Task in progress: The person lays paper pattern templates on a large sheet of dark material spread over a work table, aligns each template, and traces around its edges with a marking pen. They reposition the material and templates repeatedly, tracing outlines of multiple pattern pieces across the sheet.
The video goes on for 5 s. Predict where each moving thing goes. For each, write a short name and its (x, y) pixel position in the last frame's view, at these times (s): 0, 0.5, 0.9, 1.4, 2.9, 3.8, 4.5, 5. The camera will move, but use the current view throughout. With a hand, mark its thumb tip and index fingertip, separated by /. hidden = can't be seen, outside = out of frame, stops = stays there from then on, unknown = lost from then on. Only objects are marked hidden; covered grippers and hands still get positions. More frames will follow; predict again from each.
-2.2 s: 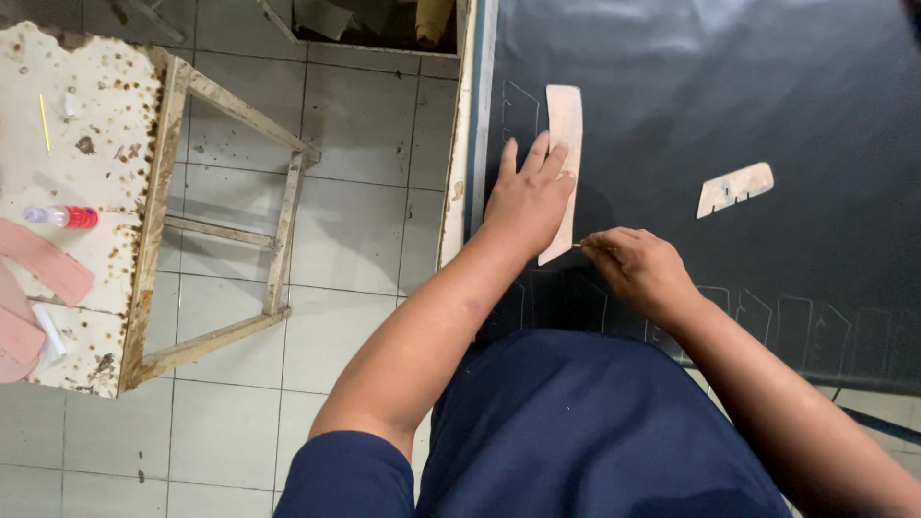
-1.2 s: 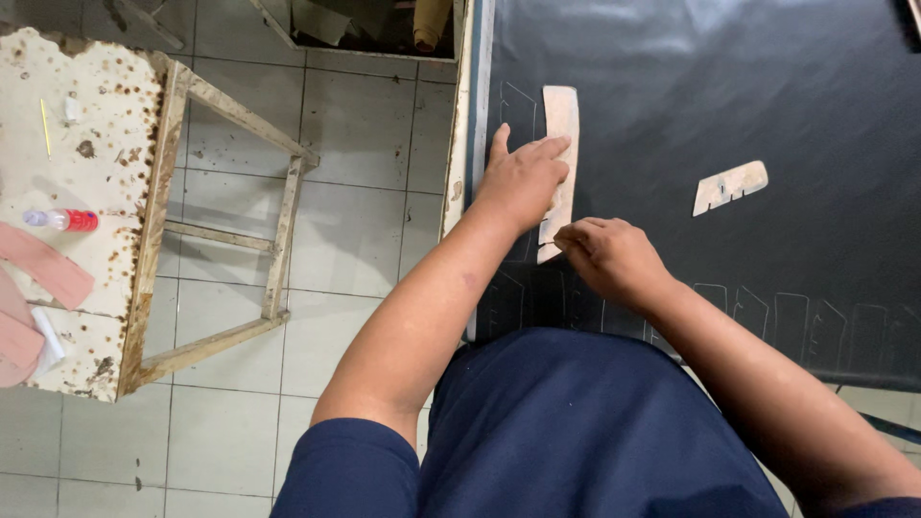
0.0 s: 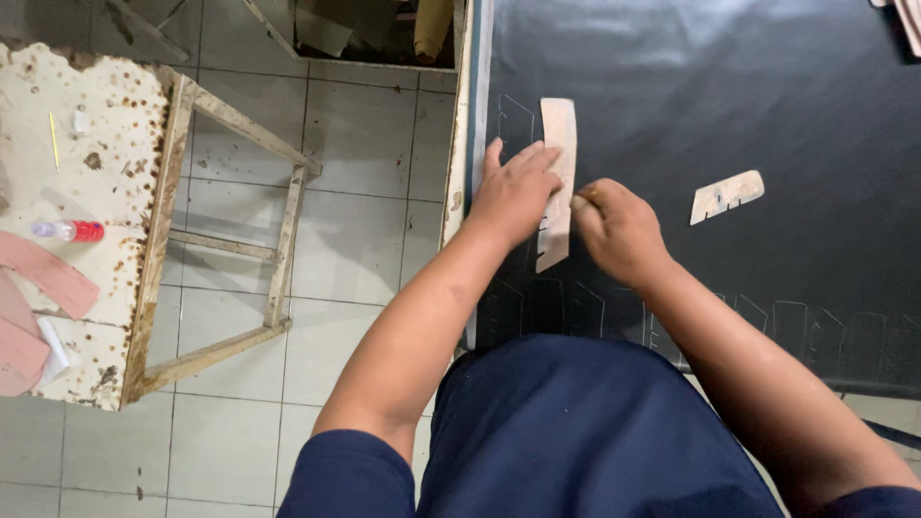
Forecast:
long notched paper template: (560, 183) (596, 161) (598, 192) (587, 190) stops
thin gold marking pen: (578, 199) (610, 227) (640, 227) (616, 228) (613, 226) (585, 150) (588, 133) (591, 108)
left hand: (545, 188)/(553, 187) (566, 214)/(568, 202) (579, 210)/(588, 159) (570, 242)/(576, 172) (579, 240)/(586, 207) (600, 227)/(584, 199) (593, 238)/(590, 218) (594, 232)/(592, 214)
right hand: (578, 202)/(578, 206) (613, 228)/(589, 231) (620, 238)/(615, 238) (593, 241)/(609, 225) (603, 231)/(609, 215) (586, 153)/(586, 154) (590, 135)/(591, 133) (592, 108)/(593, 107)

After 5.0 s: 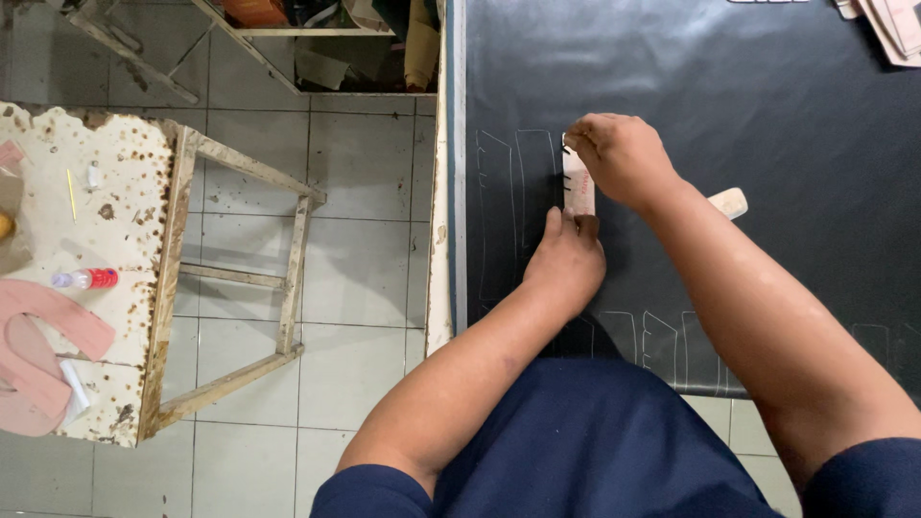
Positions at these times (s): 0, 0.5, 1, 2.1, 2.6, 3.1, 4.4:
long notched paper template: (580, 209) (580, 209) (580, 209) (580, 209) (574, 209) (563, 205) (611, 210)
thin gold marking pen: (571, 137) (595, 140) (614, 250) (578, 259) hidden hidden (644, 233)
left hand: (585, 254)/(582, 236) (584, 264)/(584, 235) (583, 253)/(586, 243) (568, 223)/(576, 225) (605, 279)/(581, 200) (577, 270)/(543, 238) (598, 266)/(599, 210)
right hand: (572, 136)/(574, 134) (597, 138)/(598, 134) (619, 256)/(617, 248) (577, 265)/(576, 259) (661, 238)/(667, 200) (697, 228)/(699, 180) (628, 251)/(634, 224)

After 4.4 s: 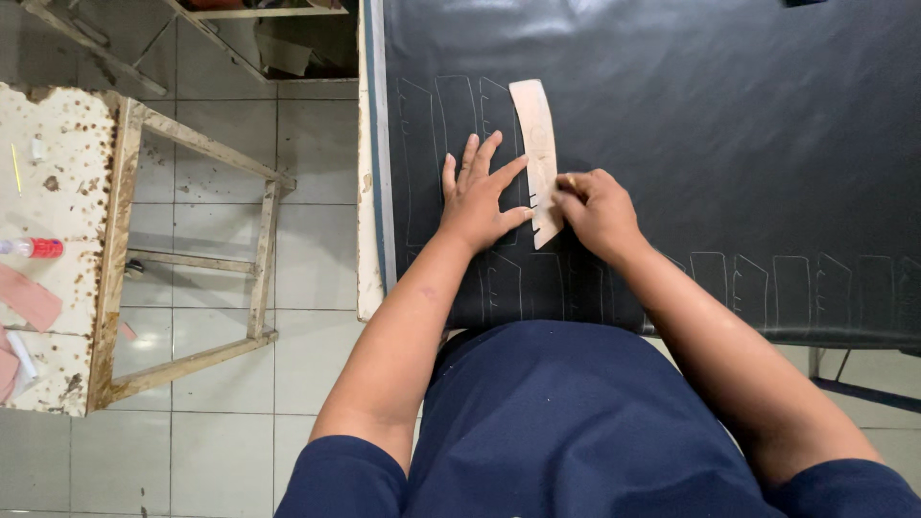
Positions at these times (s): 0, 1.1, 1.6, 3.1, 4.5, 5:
thin gold marking pen: (570, 183) (570, 200) (569, 201) hidden (565, 223) (541, 251)
left hand: (528, 217)/(526, 162) (526, 223)/(530, 166) (526, 223)/(528, 165) (569, 210)/(561, 203) (540, 215)/(550, 160) (539, 211)/(544, 165)
right hand: (555, 201)/(562, 175) (557, 238)/(557, 184) (556, 237)/(556, 183) (523, 165)/(522, 164) (568, 227)/(568, 221) (547, 253)/(547, 245)

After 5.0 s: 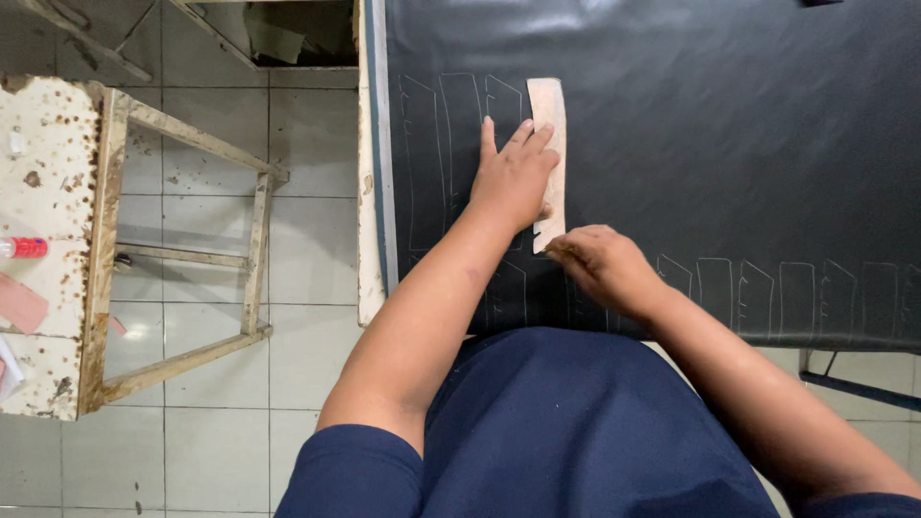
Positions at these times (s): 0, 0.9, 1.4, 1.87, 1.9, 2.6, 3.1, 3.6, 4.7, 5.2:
long notched paper template: (551, 164) (551, 164) (551, 164) (551, 164) (551, 164) (622, 204) (595, 168) (591, 167) stops
thin gold marking pen: (548, 253) (546, 214) (547, 189) (571, 168) (575, 171) (647, 201) (620, 190) (610, 204) (606, 209) (582, 161)
left hand: (545, 210)/(551, 163) (541, 185)/(547, 172) (542, 165)/(550, 167) (532, 168)/(540, 167) (531, 168)/(540, 162) (574, 175)/(591, 167) (568, 219)/(569, 157) (568, 218)/(570, 158) (569, 221)/(572, 161) (599, 222)/(582, 198)
right hand: (555, 255)/(554, 247) (548, 218)/(547, 213) (548, 193)/(549, 189) (563, 174)/(562, 176) (572, 176)/(570, 180) (635, 205)/(619, 218) (594, 198)/(605, 191) (597, 214)/(602, 189) (594, 221)/(600, 195) (585, 160)/(586, 156)

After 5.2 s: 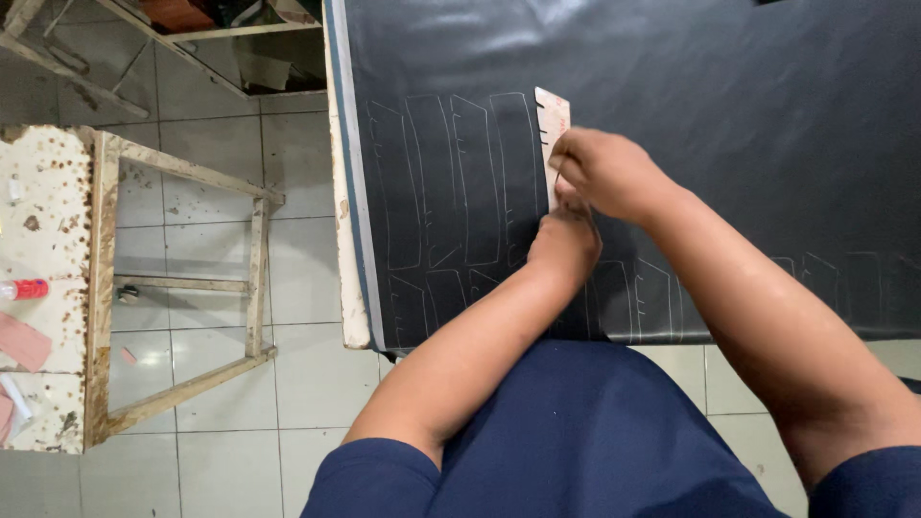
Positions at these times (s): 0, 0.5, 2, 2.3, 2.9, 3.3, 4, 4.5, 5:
long notched paper template: (558, 161) (558, 161) (558, 161) (558, 161) (558, 161) (558, 161) (558, 161) (561, 162) (621, 187)
thin gold marking pen: (554, 163) (543, 132) (548, 78) (579, 96) (589, 236) (589, 254) (559, 182) (622, 203) (666, 203)
left hand: (581, 221)/(563, 198) (581, 219)/(567, 195) (572, 222)/(573, 182) (569, 199)/(570, 161) (562, 218)/(565, 176) (560, 223)/(567, 178) (551, 178)/(558, 180) (571, 208)/(551, 191) (603, 177)/(611, 147)
right hand: (556, 162)/(558, 158) (544, 142)/(544, 140) (549, 76)/(551, 71) (579, 88)/(582, 83) (597, 243)/(596, 235) (593, 262)/(590, 253) (560, 195)/(560, 190) (616, 206)/(592, 210) (650, 211)/(639, 215)

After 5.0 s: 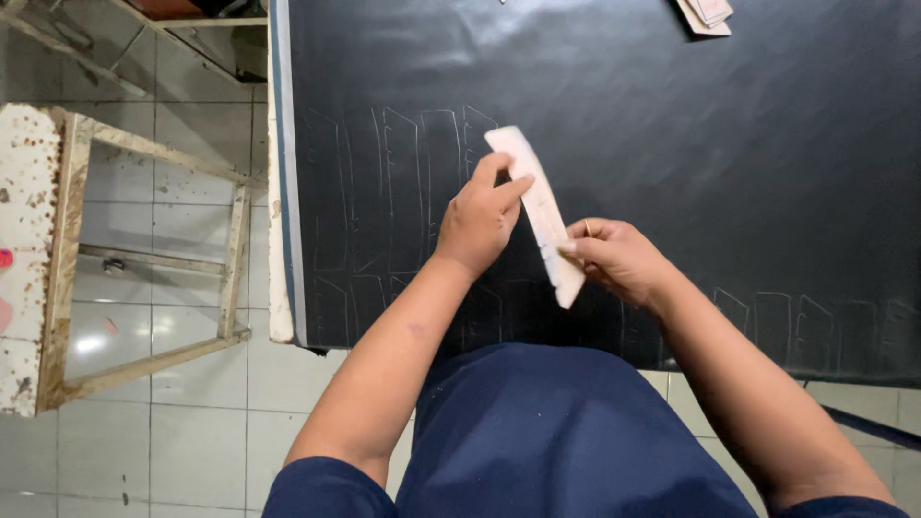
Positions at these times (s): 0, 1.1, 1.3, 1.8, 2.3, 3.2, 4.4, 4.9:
long notched paper template: (538, 213) (527, 190) (525, 191) (525, 192) (525, 193) (526, 185) stops
thin gold marking pen: (587, 230) (556, 237) (556, 237) (555, 240) (555, 240) (534, 169) (517, 104) (548, 131)
left hand: (520, 202)/(527, 175) (510, 256)/(513, 189) (510, 257)/(513, 190) (510, 256)/(513, 191) (510, 257)/(513, 192) (536, 245)/(529, 209) (540, 232)/(538, 224) (532, 230)/(534, 224)
right hand: (570, 237)/(563, 240) (540, 260)/(541, 217) (540, 260)/(540, 217) (538, 262)/(540, 219) (538, 263)/(540, 221) (535, 176)/(536, 168) (520, 101)/(524, 98) (548, 131)/(553, 127)

